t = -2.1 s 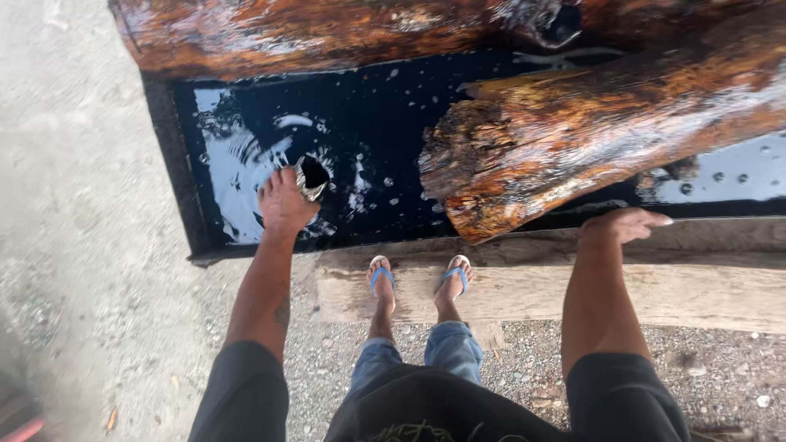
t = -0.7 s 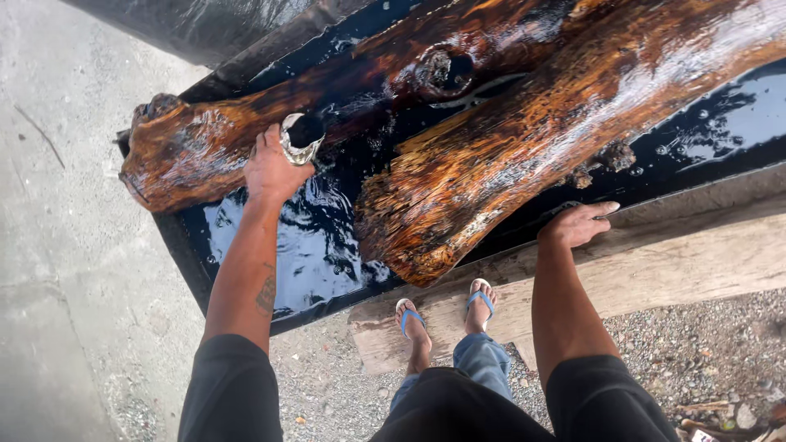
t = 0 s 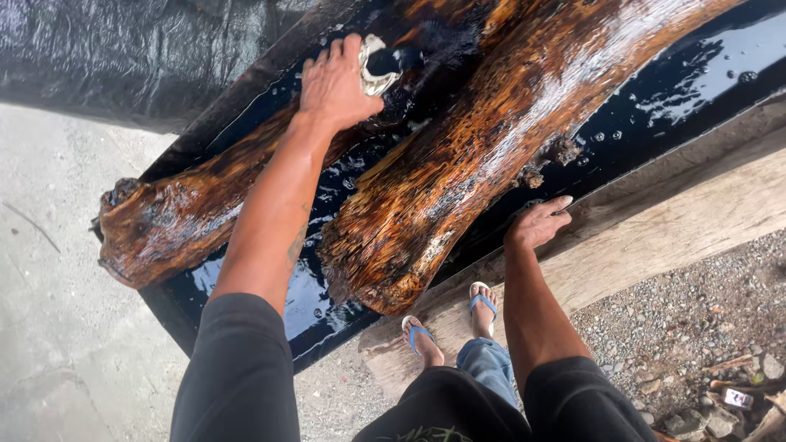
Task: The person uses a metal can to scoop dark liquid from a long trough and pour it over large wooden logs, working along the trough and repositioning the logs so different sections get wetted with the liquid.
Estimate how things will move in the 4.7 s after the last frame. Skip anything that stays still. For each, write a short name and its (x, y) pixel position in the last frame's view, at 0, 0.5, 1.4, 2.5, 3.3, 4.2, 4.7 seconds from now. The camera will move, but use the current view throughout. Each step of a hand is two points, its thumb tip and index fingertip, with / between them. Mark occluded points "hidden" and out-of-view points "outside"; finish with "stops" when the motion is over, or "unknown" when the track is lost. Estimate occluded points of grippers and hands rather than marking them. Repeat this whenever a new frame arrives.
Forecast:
crumpled metal can: (378, 65) (327, 118) (254, 194) (255, 278) (195, 234) (234, 263) (143, 260)
right hand: (580, 186)/(563, 203) (579, 187)/(561, 205) (562, 182)/(582, 200) (577, 178)/(570, 191) (584, 187)/(577, 197) (576, 185)/(569, 198) (576, 181)/(573, 194)

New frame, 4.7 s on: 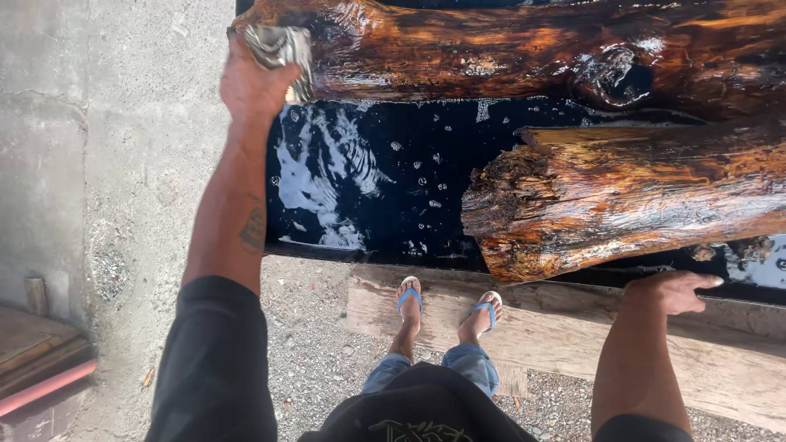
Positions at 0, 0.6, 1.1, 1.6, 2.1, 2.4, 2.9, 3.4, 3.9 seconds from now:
crumpled metal can: (281, 58) (324, 170) (349, 169) (294, 73) (298, 61) (334, 150) (353, 176) (289, 74) (307, 56)
left hand: (295, 71)/(250, 47) (333, 182)/(300, 153) (360, 187)/(328, 162) (311, 88)/(258, 64) (315, 80)/(265, 54) (345, 164)/(307, 138) (366, 190)/(334, 175) (307, 99)/(259, 73) (322, 77)/(271, 45)
right hand: (727, 282)/(697, 289) (726, 279)/(703, 291) (728, 274)/(700, 290) (650, 274)/(734, 264) (646, 275)/(728, 259) (655, 289)/(724, 272) (653, 280)/(736, 272) (646, 278)/(730, 265) (653, 282)/(717, 278)

